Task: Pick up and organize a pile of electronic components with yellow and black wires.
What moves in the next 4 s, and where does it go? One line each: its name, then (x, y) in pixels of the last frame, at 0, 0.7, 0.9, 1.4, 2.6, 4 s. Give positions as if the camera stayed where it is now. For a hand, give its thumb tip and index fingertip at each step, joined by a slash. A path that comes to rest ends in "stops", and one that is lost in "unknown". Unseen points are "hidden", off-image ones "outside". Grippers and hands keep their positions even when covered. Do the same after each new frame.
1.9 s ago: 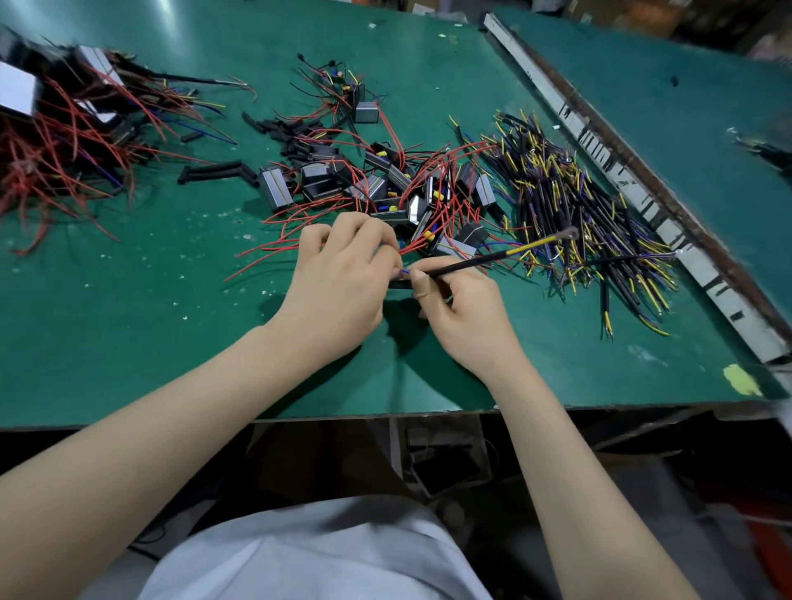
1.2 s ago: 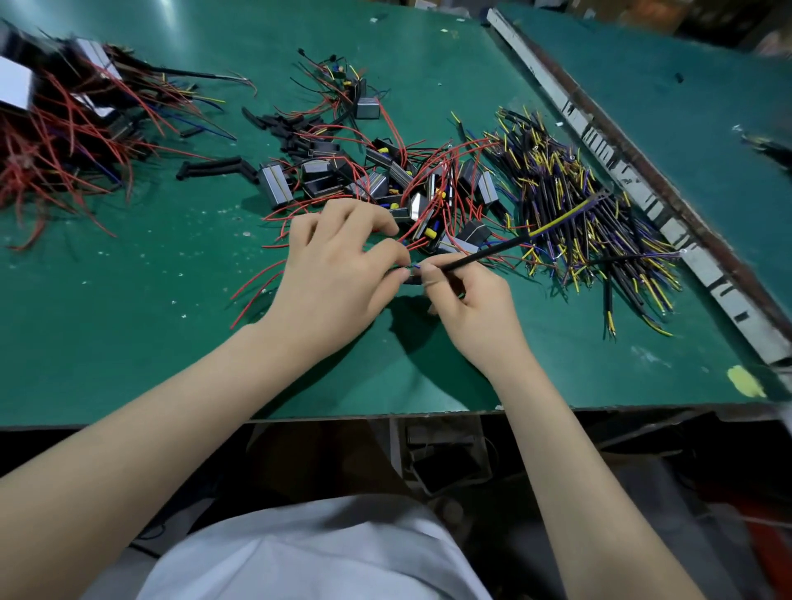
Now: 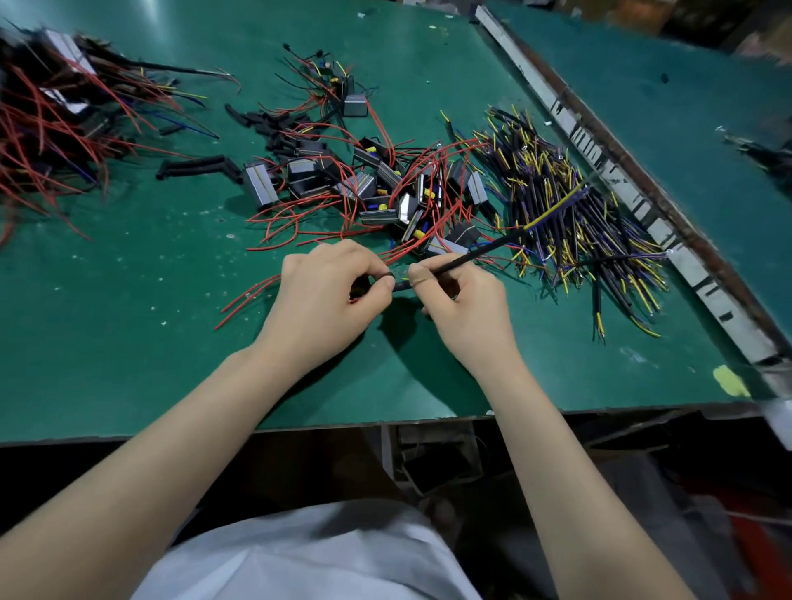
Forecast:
black sleeved cable with yellow and purple wires: (488, 247) (504, 256) (500, 257) (501, 267) (495, 275) (491, 272)
small black module with red wires: (351, 291) (350, 289) (350, 289) (346, 285) (333, 294) (340, 290)
left hand: (392, 276)/(390, 282) (393, 272)/(393, 280) (395, 275)/(398, 280) (402, 275)/(401, 270) (398, 264)/(391, 269) (378, 261)/(373, 252)

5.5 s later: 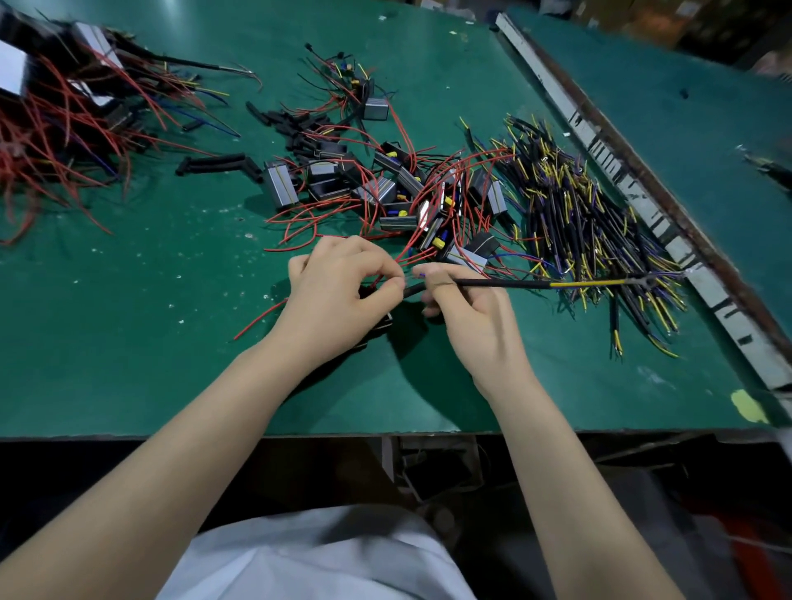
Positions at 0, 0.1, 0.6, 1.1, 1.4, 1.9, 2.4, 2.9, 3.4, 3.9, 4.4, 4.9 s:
black sleeved cable with yellow and purple wires: (514, 283) (507, 286) (494, 309) (509, 280) (481, 285) (468, 313) (468, 313) (468, 313) (477, 323) (477, 297) (479, 301) (469, 304)
small black module with red wires: (361, 312) (358, 312) (357, 310) (357, 308) (357, 309) (361, 308) (358, 308) (356, 308) (358, 310) (362, 323) (365, 326) (364, 330)
left hand: (404, 274)/(408, 283) (399, 274)/(405, 283) (404, 281)/(404, 285) (402, 277)/(405, 287) (400, 274)/(402, 282) (407, 285)/(408, 286) (406, 280)/(406, 286) (403, 277)/(407, 288) (409, 286)/(412, 287) (418, 292)/(423, 291) (420, 287)/(427, 288) (418, 288)/(422, 298)
right hand: (428, 268)/(412, 271) (428, 276)/(413, 271) (414, 285)/(410, 289) (419, 275)/(408, 280) (486, 238)/(454, 309) (420, 265)/(413, 264) (414, 266)/(411, 270) (445, 262)/(438, 265) (431, 306)/(424, 313) (429, 282)/(430, 293) (427, 287)/(420, 287) (431, 291)/(428, 287)

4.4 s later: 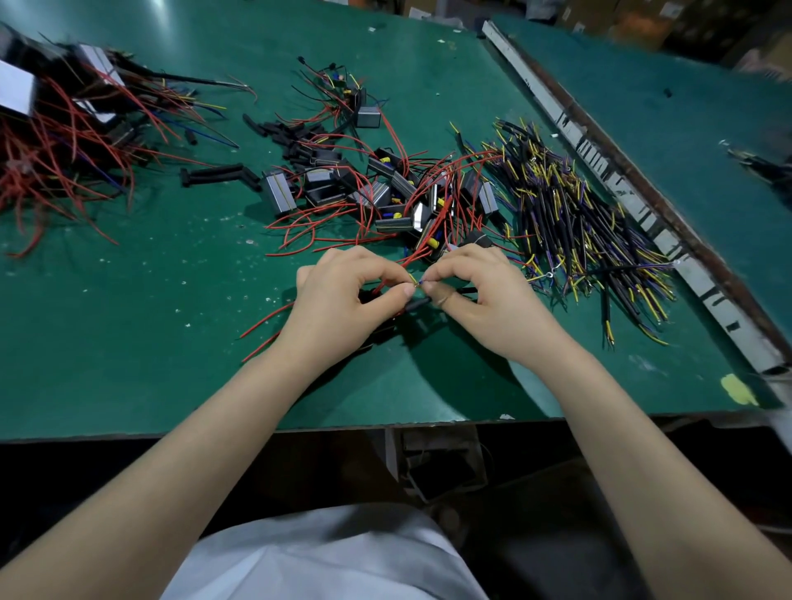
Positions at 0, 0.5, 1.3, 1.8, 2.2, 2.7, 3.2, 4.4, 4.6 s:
black sleeved cable with yellow and purple wires: (470, 291) (461, 294) (457, 293) (452, 298) (461, 309) (451, 297) (423, 289) (462, 306) (441, 303)
small black module with red wires: (364, 322) (364, 327) (360, 314) (361, 318) (354, 319) (353, 318) (351, 322) (351, 332) (350, 334)
left hand: (416, 283)/(422, 283) (414, 284)/(418, 293) (409, 285)/(406, 289) (408, 287)/(407, 291) (407, 278)/(404, 283) (408, 278)/(405, 285) (403, 272)/(402, 280) (406, 286)/(401, 293) (404, 281)/(402, 291)
right hand: (422, 283)/(416, 284) (427, 287)/(424, 283) (417, 281)/(415, 288) (434, 264)/(428, 274) (430, 285)/(425, 277) (423, 270)/(418, 269) (419, 261)/(415, 261) (405, 270)/(400, 286) (430, 270)/(429, 268)

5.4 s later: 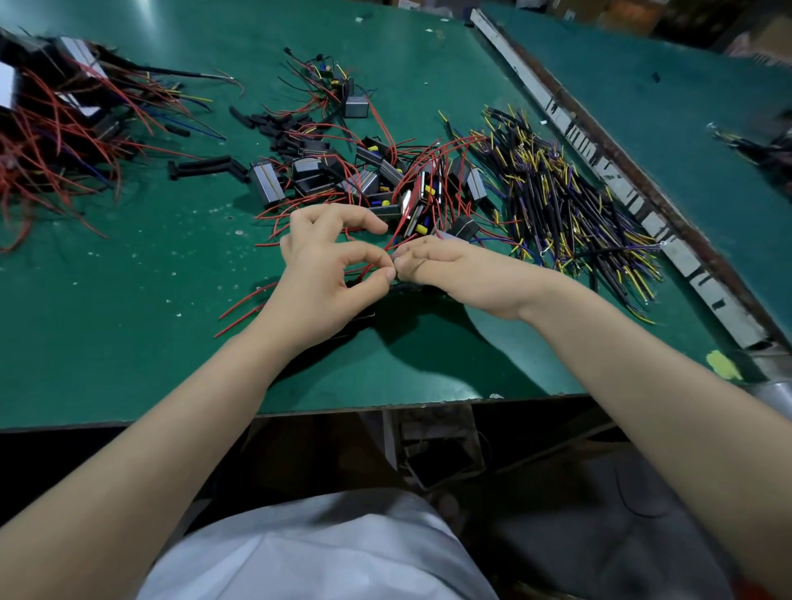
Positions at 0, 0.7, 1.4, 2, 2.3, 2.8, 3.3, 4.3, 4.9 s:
black sleeved cable with yellow and purple wires: (439, 289) (450, 281) (451, 277) (451, 284) (457, 288) (461, 291) (466, 288) (458, 284) (459, 288)
small black module with red wires: (346, 322) (348, 324) (351, 319) (348, 313) (343, 317) (344, 331) (357, 277) (347, 269) (349, 278)
left hand: (393, 269)/(393, 274) (396, 266)/(396, 274) (397, 259)/(395, 261) (388, 262)/(391, 259) (396, 266)/(394, 269) (385, 272)/(380, 272) (409, 264)/(408, 259) (399, 265)/(413, 263) (392, 265)/(400, 262)
right hand: (396, 272)/(387, 285) (412, 279)/(408, 276) (409, 265)/(405, 265) (404, 260)/(399, 272) (407, 267)/(399, 269) (413, 261)/(404, 265) (416, 268)/(426, 258) (410, 273)/(429, 270) (410, 271)/(437, 268)

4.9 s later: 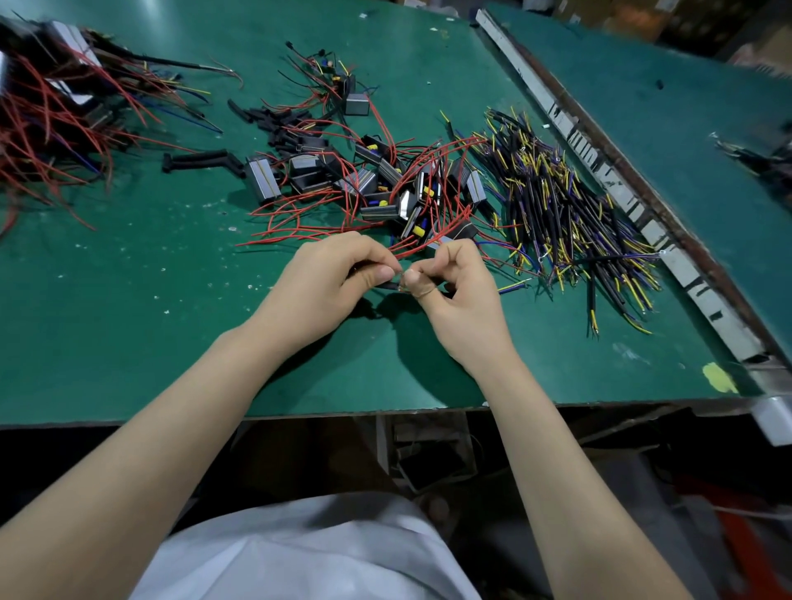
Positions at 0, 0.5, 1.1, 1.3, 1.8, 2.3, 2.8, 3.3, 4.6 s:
small black module with red wires: (344, 278) (347, 274) (346, 284) (345, 286) (350, 283) (352, 285) (352, 286) (349, 282) (357, 290)
left hand: (388, 266)/(396, 264) (390, 264)/(394, 258) (396, 275)/(398, 273) (396, 274)/(397, 275) (394, 273)/(395, 278) (397, 274)/(400, 276) (397, 275)/(400, 280) (393, 268)/(396, 272) (425, 273)/(424, 287)
right hand: (406, 273)/(434, 271) (404, 279)/(431, 276) (407, 277)/(438, 274) (406, 274)/(434, 267) (426, 266)/(424, 261) (409, 284)/(404, 281) (407, 288)/(399, 303) (412, 276)/(400, 276) (419, 266)/(411, 265)

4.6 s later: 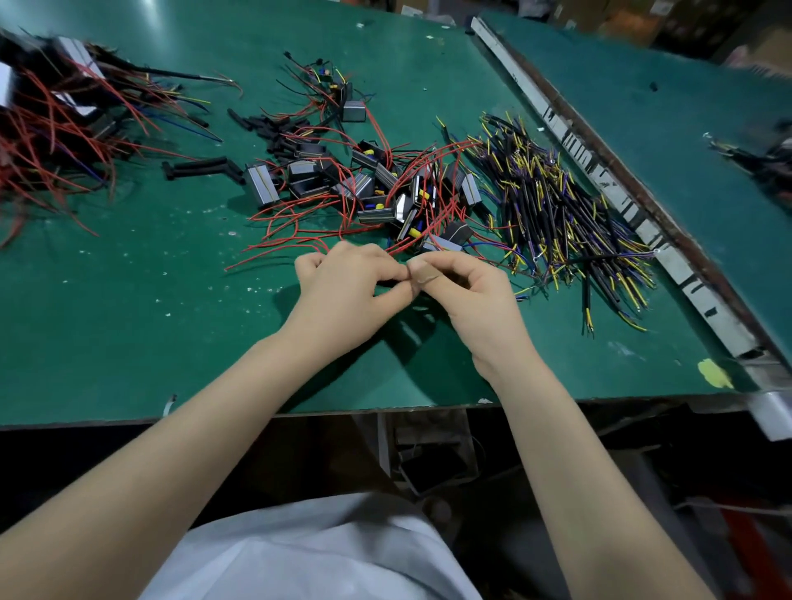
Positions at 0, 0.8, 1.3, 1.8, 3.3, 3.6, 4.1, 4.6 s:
black sleeved cable with yellow and purple wires: (464, 289) (453, 311) (445, 303) (447, 322) (433, 295) (434, 280) (431, 283) (433, 288)
small black module with red wires: (353, 291) (343, 286) (340, 282) (338, 286) (338, 277) (335, 273) (324, 253) (312, 287)
left hand: (420, 273)/(419, 287) (408, 272)/(407, 280) (398, 264)/(394, 277) (403, 272)/(401, 283) (387, 258)/(384, 268) (385, 254)/(383, 258) (367, 251)/(374, 248) (359, 265)/(372, 253)
right hand: (414, 266)/(406, 265) (415, 263)/(419, 267) (408, 252)/(405, 239) (406, 257)/(414, 259) (395, 241)/(398, 267) (394, 208)/(391, 254) (385, 272)/(385, 269) (388, 284)/(392, 280)

